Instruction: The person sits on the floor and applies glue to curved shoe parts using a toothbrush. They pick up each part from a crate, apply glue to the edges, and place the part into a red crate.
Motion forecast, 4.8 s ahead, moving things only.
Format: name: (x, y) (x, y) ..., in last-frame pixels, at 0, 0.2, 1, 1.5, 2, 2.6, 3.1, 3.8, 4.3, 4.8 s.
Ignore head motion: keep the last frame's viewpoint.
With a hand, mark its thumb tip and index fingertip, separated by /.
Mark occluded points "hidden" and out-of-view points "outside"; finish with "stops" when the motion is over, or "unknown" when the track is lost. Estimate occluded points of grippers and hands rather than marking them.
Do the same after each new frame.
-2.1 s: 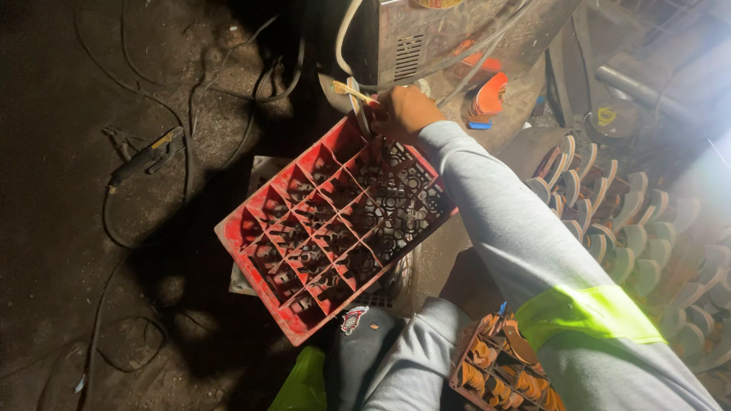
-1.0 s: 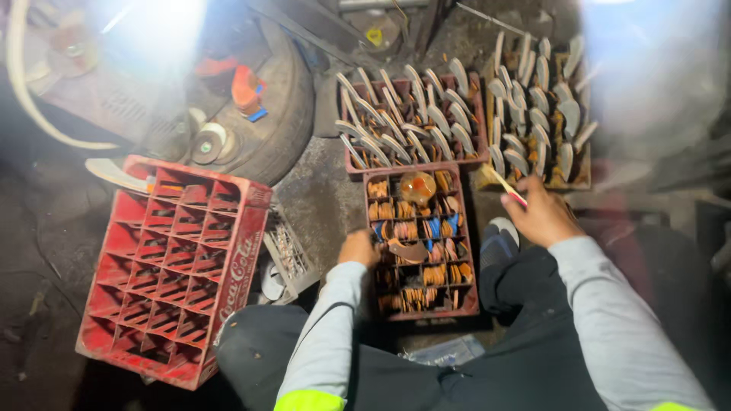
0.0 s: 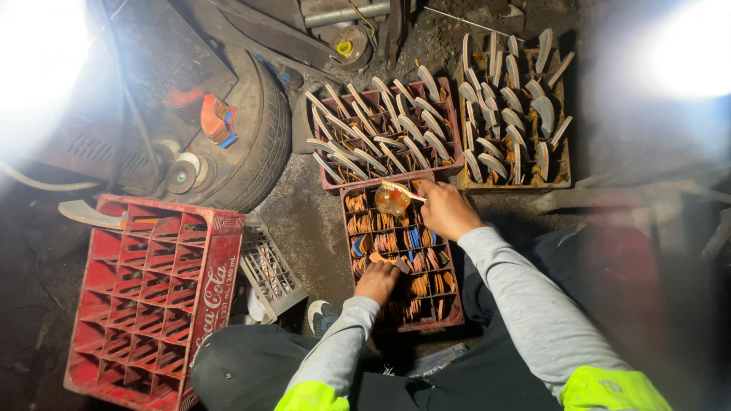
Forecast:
toothbrush with red and cream handle: (409, 194) (407, 179) (393, 183) (396, 175) (400, 196) (397, 207) (403, 202) (432, 239) (343, 262) (343, 265)
thin orange curved shoe part: (382, 260) (366, 269) outside outside (276, 298) (326, 273) (326, 273) (315, 265) (312, 267) (319, 265)
left hand: (387, 277)/(393, 265) (369, 271)/(363, 256) outside outside/(261, 402) (271, 317)/(273, 294) (322, 280)/(319, 268) (324, 280)/(320, 267) (304, 277)/(311, 261) (296, 280)/(307, 259) (303, 280)/(315, 258)
right hand: (427, 203)/(424, 193) (427, 193)/(422, 184) (414, 194)/(409, 180) (420, 192)/(419, 180) (418, 202)/(413, 194) (414, 207)/(401, 197) (417, 206)/(414, 198) (447, 228)/(446, 225) (372, 272)/(362, 264) (370, 268)/(360, 260)

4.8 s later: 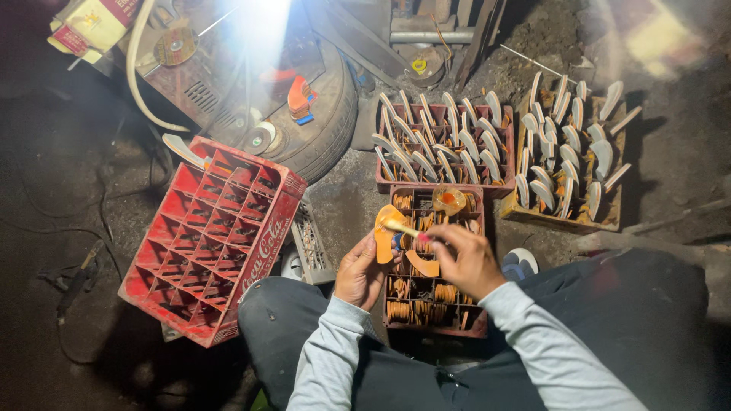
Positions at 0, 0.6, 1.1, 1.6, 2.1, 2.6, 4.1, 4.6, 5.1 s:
toothbrush with red and cream handle: (413, 233) (404, 231) (410, 231) (428, 218) (406, 222) (433, 218) (417, 242) (421, 243) (426, 229)
thin orange curved shoe part: (385, 233) (388, 231) (377, 229) (374, 227) (385, 230) (369, 225) (391, 239) (394, 240) (396, 242)
left hand: (369, 241)/(382, 227) (373, 240)/(383, 224) (361, 238)/(372, 222) (360, 237)/(371, 223) (368, 237)/(380, 223) (357, 235)/(365, 218) (386, 259)/(377, 238) stops

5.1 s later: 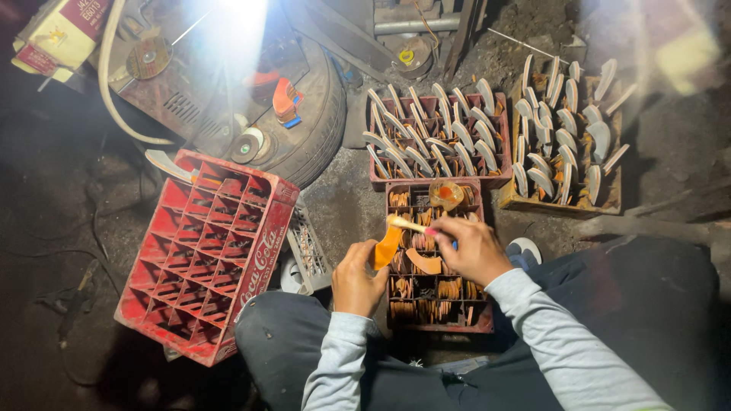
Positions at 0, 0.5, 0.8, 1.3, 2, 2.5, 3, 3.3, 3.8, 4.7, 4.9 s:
toothbrush with red and cream handle: (419, 228) (418, 243) (430, 224) (433, 207) (401, 236) (407, 228) (405, 235) (401, 237) (406, 235) stops
thin orange curved shoe part: (389, 243) (384, 241) (391, 244) (411, 259) (400, 267) (257, 241) (169, 198) (183, 208) (163, 218) hidden hidden
left hand: (384, 264)/(375, 241) (394, 262)/(376, 243) (396, 267)/(380, 244) (417, 291)/(413, 258) (405, 288)/(395, 272) (272, 254)/(252, 246) (177, 201)/(162, 202) (183, 224)/(149, 226) (169, 221)/(159, 214) (190, 222)/(178, 206) (184, 217)/(169, 205)
right hand: (439, 237)/(434, 228) (442, 242)/(433, 234) (452, 232)/(446, 226) (426, 239)/(413, 219) (406, 261)/(400, 236) (414, 246)/(409, 225) (408, 249)/(407, 227) (404, 250)/(402, 231) (411, 247)/(410, 225) (412, 249)/(413, 226) (412, 254)/(411, 230)

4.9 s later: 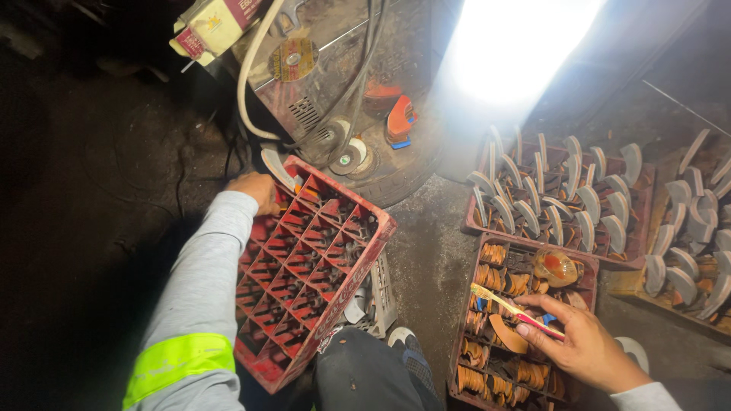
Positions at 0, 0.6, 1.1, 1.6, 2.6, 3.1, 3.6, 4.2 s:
toothbrush with red and cream handle: (515, 312) (506, 310) (522, 311) (651, 259) (573, 288) (565, 295) (560, 291) (481, 320)
left hand: (277, 213)/(266, 197) (281, 191)/(285, 188) (283, 215)/(282, 209) (498, 356)/(493, 340) (361, 308)/(359, 300) (365, 285)/(356, 285) (360, 302)/(352, 294) (413, 337)/(406, 314)
right hand: (519, 330)/(519, 299) (517, 329)/(509, 301) (532, 325)/(529, 294) (661, 295)/(668, 267) (584, 313)/(588, 282) (576, 316)/(580, 288) (565, 318)/(567, 290) (475, 346)/(469, 321)

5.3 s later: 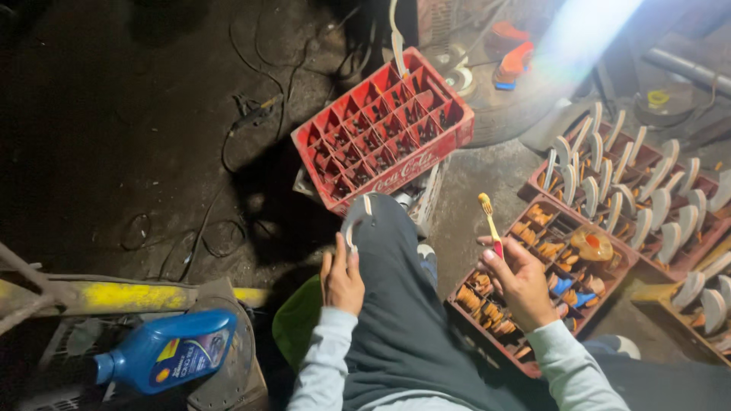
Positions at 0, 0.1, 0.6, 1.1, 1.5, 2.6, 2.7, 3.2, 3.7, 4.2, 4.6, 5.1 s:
toothbrush with red and cream handle: (493, 229) (498, 229) (522, 230) (523, 238) (548, 232) (626, 251) (629, 255) (619, 256) (634, 266) (657, 251) (604, 259) (605, 266)
thick grey curved shoe part: (356, 223) (358, 231) (332, 258) (377, 265) (311, 260) (524, 203) (526, 212) (533, 216) (537, 217) (547, 230) (554, 240) (559, 245)
left hand: (357, 254)/(340, 234) (359, 267)/(342, 246) (309, 277)/(326, 284) (352, 271)/(357, 281) (291, 273)/(306, 296) (510, 214)/(525, 221) (511, 223)/(522, 226) (520, 227)/(524, 222) (522, 229)/(529, 224) (524, 221)/(545, 240) (530, 227)/(544, 246) (534, 228)/(552, 247)
right hand: (489, 255)/(482, 243) (492, 253)/(485, 241) (515, 256)/(504, 243) (522, 264)/(512, 253) (543, 260)/(533, 249) (639, 269)/(640, 262) (642, 270)/(643, 260) (632, 271)/(636, 266) (661, 283)/(661, 283) (681, 284)/(667, 272) (633, 281)/(630, 269) (637, 279)/(631, 269)

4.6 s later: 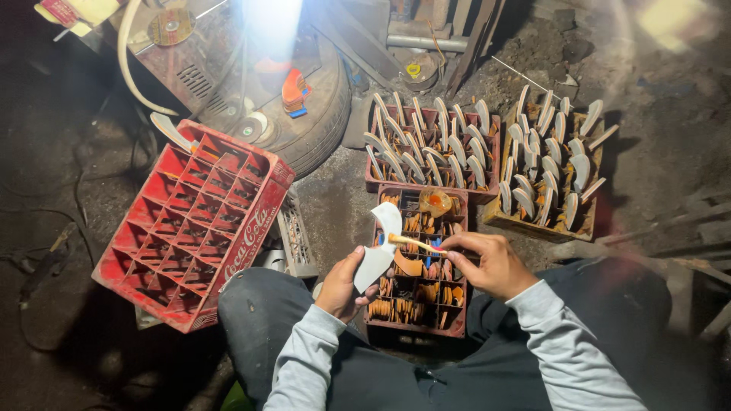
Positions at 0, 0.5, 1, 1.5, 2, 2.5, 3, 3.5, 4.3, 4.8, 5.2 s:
toothbrush with red and cream handle: (425, 245) (428, 251) (440, 222) (434, 234) (434, 239) (448, 210) (425, 256) (418, 252) (438, 253) (423, 251) (427, 236)
thick grey curved shoe part: (385, 245) (389, 252) (403, 266) (403, 264) (389, 253) (392, 258) (382, 248) (387, 249) (386, 249) (390, 250) (395, 254)
left hand: (359, 248)/(382, 253) (360, 252)/(386, 254) (370, 261)/(393, 271) (370, 262)/(392, 270) (358, 251)/(384, 254) (361, 255)/(387, 257) (353, 250)/(378, 249) (357, 250)/(382, 250) (358, 249)/(382, 249) (364, 252)/(387, 251) (364, 255)/(388, 258)
right hand: (452, 252)/(446, 243) (454, 249)/(446, 242) (462, 233)/(455, 226) (462, 231)/(458, 224) (458, 244)/(453, 236) (465, 229)/(463, 220) (447, 258)/(443, 248) (451, 256)/(448, 247) (459, 256)/(456, 247) (456, 251)/(451, 243) (457, 237)/(451, 230)

